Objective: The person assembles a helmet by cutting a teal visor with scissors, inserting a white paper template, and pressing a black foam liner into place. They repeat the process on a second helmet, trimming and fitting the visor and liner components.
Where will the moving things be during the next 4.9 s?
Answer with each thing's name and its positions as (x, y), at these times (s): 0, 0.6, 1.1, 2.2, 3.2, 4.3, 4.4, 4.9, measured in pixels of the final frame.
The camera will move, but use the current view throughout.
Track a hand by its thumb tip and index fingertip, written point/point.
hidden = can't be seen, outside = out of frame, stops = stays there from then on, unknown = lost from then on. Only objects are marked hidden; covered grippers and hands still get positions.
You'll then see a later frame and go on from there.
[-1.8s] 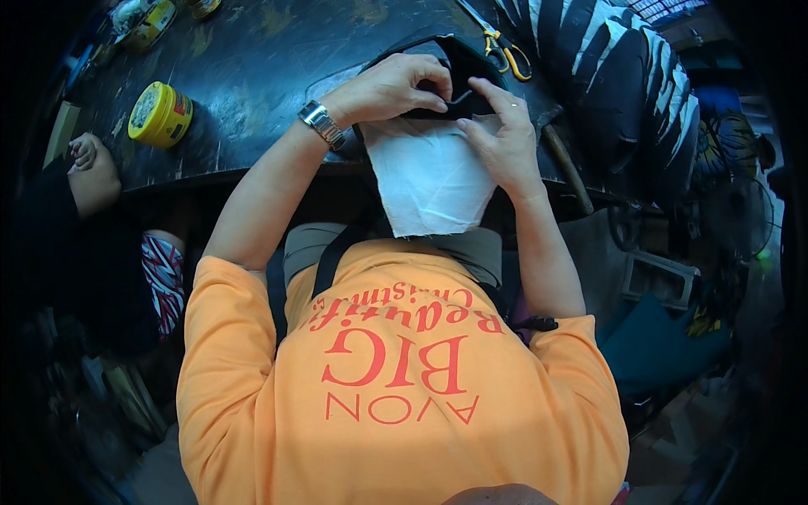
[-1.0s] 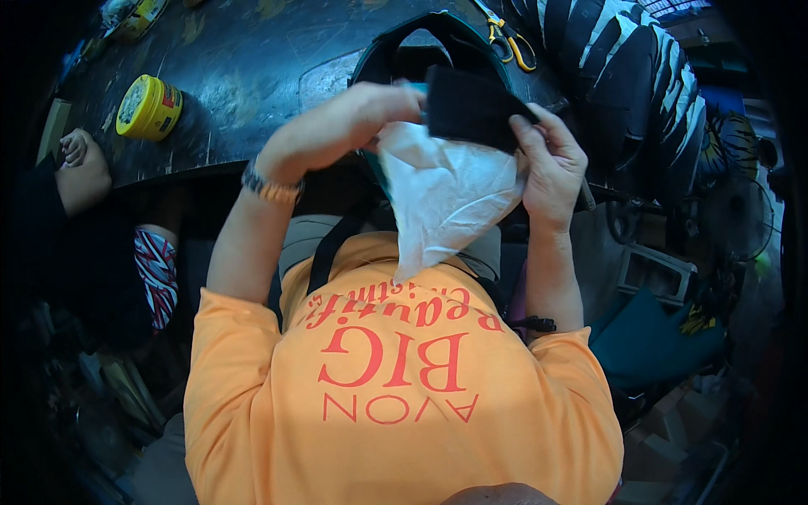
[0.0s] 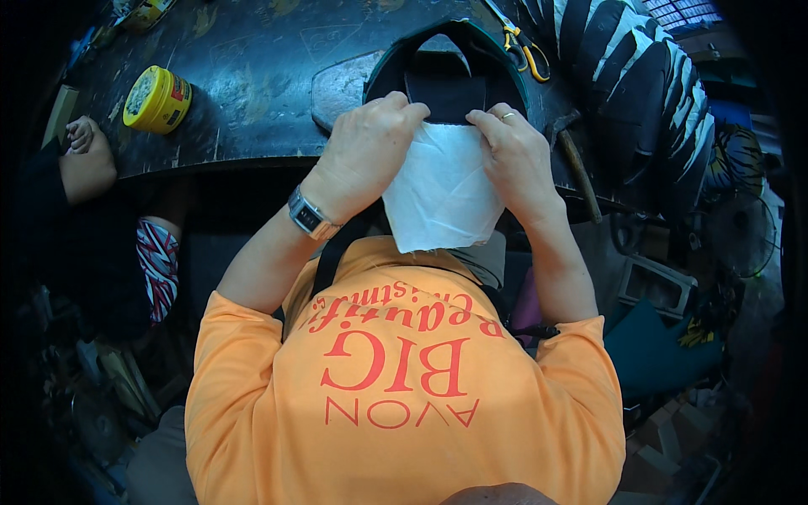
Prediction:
black shoe upper with teal lining: (444, 78) (441, 76) (444, 79) (405, 55) (420, 70) (418, 75) (417, 75) (426, 79)
white fabric sheet: (442, 186) (438, 181) (441, 182) (436, 189) (428, 186) (425, 193) (427, 193) (434, 196)
left hand: (408, 128)/(417, 114) (408, 123)/(415, 111) (408, 132)/(412, 115) (446, 123)/(451, 90) (462, 155)/(446, 91) (447, 163)/(463, 131) stops
right hand: (487, 135)/(476, 115) (485, 130)/(476, 117) (486, 126)/(477, 115) (473, 154)/(469, 112) (540, 128)/(528, 99) (487, 99)/(479, 88) (488, 91)/(481, 79) (496, 134)/(516, 127)

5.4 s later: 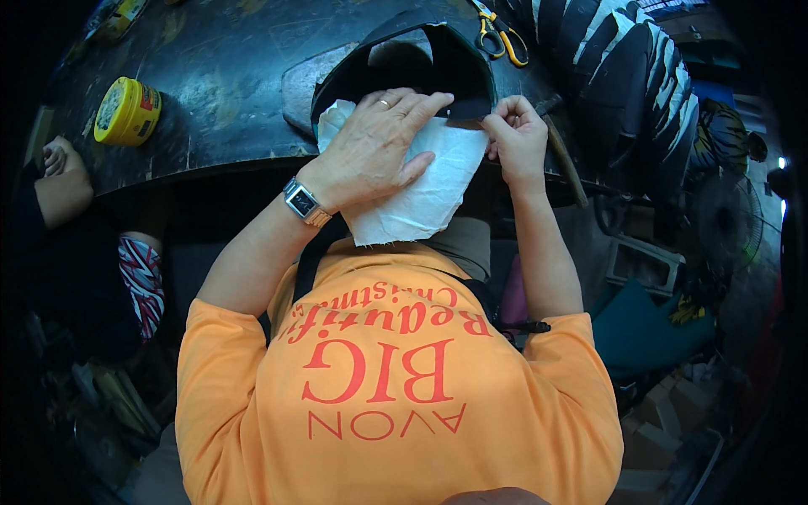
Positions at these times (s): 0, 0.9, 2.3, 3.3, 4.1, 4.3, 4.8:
black shoe upper with teal lining: (404, 69) (429, 63) (385, 83) (382, 78) (400, 58) (406, 62) (408, 64)
white fabric sheet: (414, 187) (462, 146) (483, 112) (465, 117) (425, 157) (418, 163) (433, 151)
wooden-handled hammer: (564, 158) (564, 158) (564, 158) (564, 158) (564, 158) (564, 158) (554, 134)
left hand: (428, 153)/(444, 103) (418, 122)/(405, 79) (376, 145)/(378, 132) (406, 196)/(406, 131) (359, 146)/(372, 104) (375, 10)/outside (404, 37)/(410, 3)
right hand: (485, 116)/(490, 113) (504, 72)/(515, 37) (423, 125)/(417, 110) (446, 158)/(443, 143) (454, 102)/(472, 52) (389, 165)/(384, 106) (552, 146)/(561, 121)

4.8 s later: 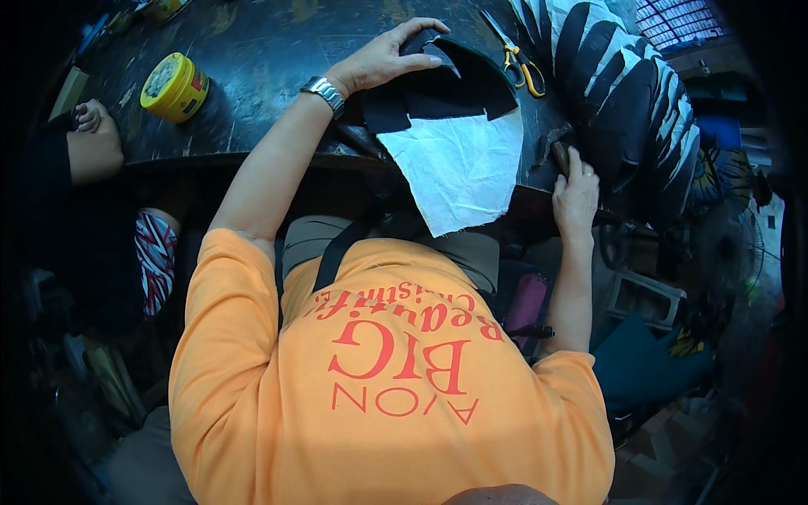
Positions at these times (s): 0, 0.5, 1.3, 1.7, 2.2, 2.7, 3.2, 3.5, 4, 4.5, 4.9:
black shoe upper with teal lining: (439, 86) (434, 90) (426, 92) (435, 95) (441, 93) (403, 100) (420, 107) (424, 106) (426, 100) (422, 101) (417, 100)
white fabric sheet: (454, 167) (458, 181) (486, 169) (474, 172) (469, 174) (425, 189) (427, 193) (420, 195) (421, 191) (414, 191) (406, 192)
wooden-handled hammer: (563, 159) (473, 142) (419, 109) (497, 129) (477, 135) (461, 102) (477, 117) (497, 144) (476, 101) (520, 169) (478, 156)
left hand: (439, 61)/(445, 32) (418, 51)/(434, 36) (393, 59)/(414, 40) (423, 57)/(432, 45) (447, 58)/(452, 43) (437, 52)/(438, 47) (474, 65)/(457, 46) (482, 64)/(460, 46) (479, 64)/(453, 55) (478, 55)/(455, 47) (478, 59)/(461, 45)
right hand: (562, 172)/(571, 149) (478, 160)/(476, 134) (421, 128)/(421, 113) (477, 149)/(482, 126) (473, 147)/(478, 130) (451, 119)/(453, 98) (476, 135)/(475, 112) (496, 157)/(499, 137) (471, 109)/(479, 85) (510, 175)/(518, 155) (473, 159)/(482, 132)

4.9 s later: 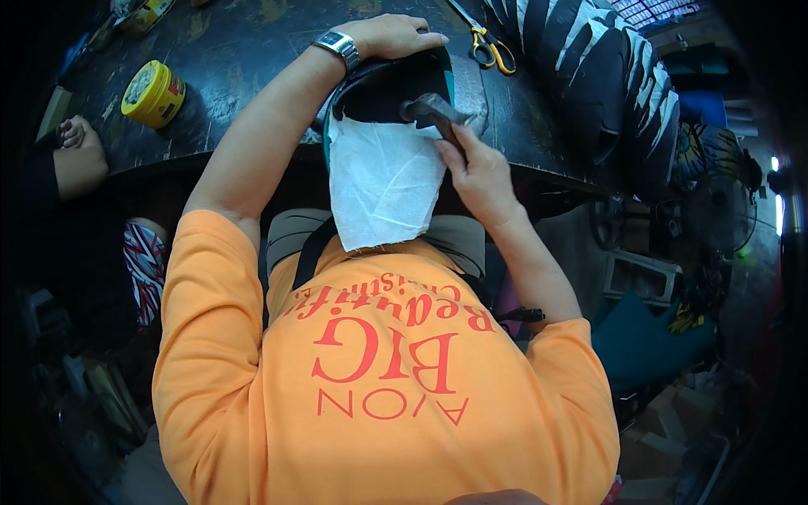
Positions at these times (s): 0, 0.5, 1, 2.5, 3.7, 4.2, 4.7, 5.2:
black shoe upper with teal lining: (389, 88) (387, 87) (383, 78) (407, 83) (363, 127) (364, 137) (365, 138) (355, 142)
white fabric sheet: (384, 179) (394, 177) (381, 180) (458, 46) (356, 39) (388, 57) (395, 64) (381, 66)
wooden-handled hammer: (448, 131) (428, 97) (390, 127) (531, 129) (542, 139) stops
yellow and black scissors: (481, 35) (481, 35) (481, 35) (481, 35) (481, 35) (480, 36) (474, 45) (429, 141)
left hand: (445, 42)/(429, 32) (430, 33)/(416, 34) (398, 21)/(400, 28) (413, 181)/(438, 154) (342, 60)/(340, 68) (353, 80)/(355, 62) (364, 79)/(351, 61) (312, 100)/(306, 105)
right hand: (445, 137)/(452, 110) (426, 112)/(431, 82) (394, 145)/(395, 115) (522, 136)/(537, 127) (418, 236)/(426, 210) (490, 47)/(496, 43) (485, 71)/(480, 43) (455, 168)/(445, 141)

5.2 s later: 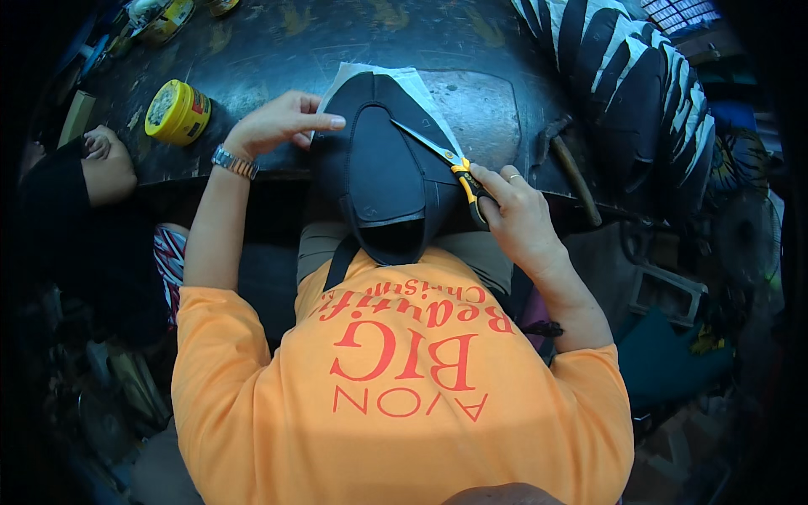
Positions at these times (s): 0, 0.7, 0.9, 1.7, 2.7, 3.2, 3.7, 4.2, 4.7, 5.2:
white fabric sheet: (410, 86) (414, 85) (413, 76) (387, 17) (415, 34) (420, 36) (421, 40) (437, 57) (463, 79) (464, 76)
yellow and black scissors: (460, 167) (511, 161) (520, 158) (467, 205) (471, 210) (472, 214) (470, 215) (470, 216) (475, 214) (479, 210)
left hand: (340, 122)/(335, 124) (361, 134)/(359, 122) (361, 125)/(358, 113) (325, 97)/(329, 74) (331, 101)/(337, 81) (335, 100)/(340, 83) (336, 102)/(342, 83) (350, 111)/(358, 93) (367, 118)/(380, 96) (375, 126)/(392, 103)
right hand: (485, 196)/(476, 168) (526, 195)/(533, 176) (540, 186)/(543, 165) (486, 252)/(448, 219) (470, 257)/(461, 236) (467, 256)/(465, 241) (469, 252)/(467, 243) (473, 251)/(465, 243) (489, 253)/(465, 238) (494, 252)/(465, 230)

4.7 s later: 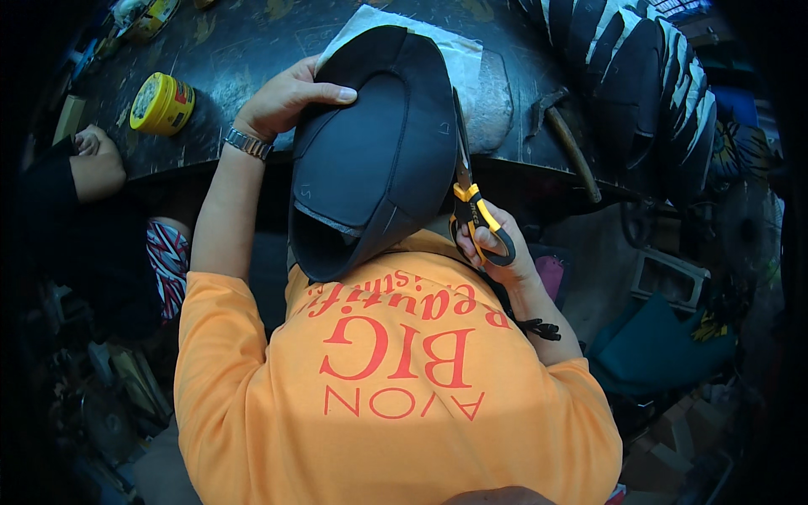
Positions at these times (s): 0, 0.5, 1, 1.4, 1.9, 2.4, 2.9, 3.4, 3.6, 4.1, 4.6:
black shoe upper with teal lining: (375, 151) (375, 151) (374, 153) (370, 157) (365, 161) (360, 168) (363, 177) (360, 181) (363, 180) (375, 114) (362, 98)
white fabric sheet: (448, 50) (449, 47) (428, 41) (418, 49) (413, 49) (413, 71) (427, 91) (434, 110) (438, 119) (453, 115) (466, 112)
yellow and black scissors: (466, 189) (469, 185) (473, 189) (465, 186) (472, 197) (474, 200) (471, 204) (479, 212) (480, 205) (475, 189) (474, 189)
left hand: (348, 95)/(362, 73) (357, 102)/(375, 79) (362, 102)/(381, 80) (361, 113)/(380, 96) (361, 114)/(375, 99) (358, 129)/(373, 118) (373, 143)/(380, 136) (375, 149)/(385, 143) (387, 154)/(400, 147) (407, 107)/(421, 85) (413, 173)/(452, 128)
right hand: (481, 230)/(457, 217) (487, 229)/(456, 207) (501, 237)/(452, 210) (497, 241)/(439, 203) (492, 245)/(455, 215) (498, 249)/(460, 219) (500, 257)/(453, 216) (499, 257)/(477, 233) (502, 251)/(480, 230) (477, 221)/(470, 221) (496, 214)/(468, 225)

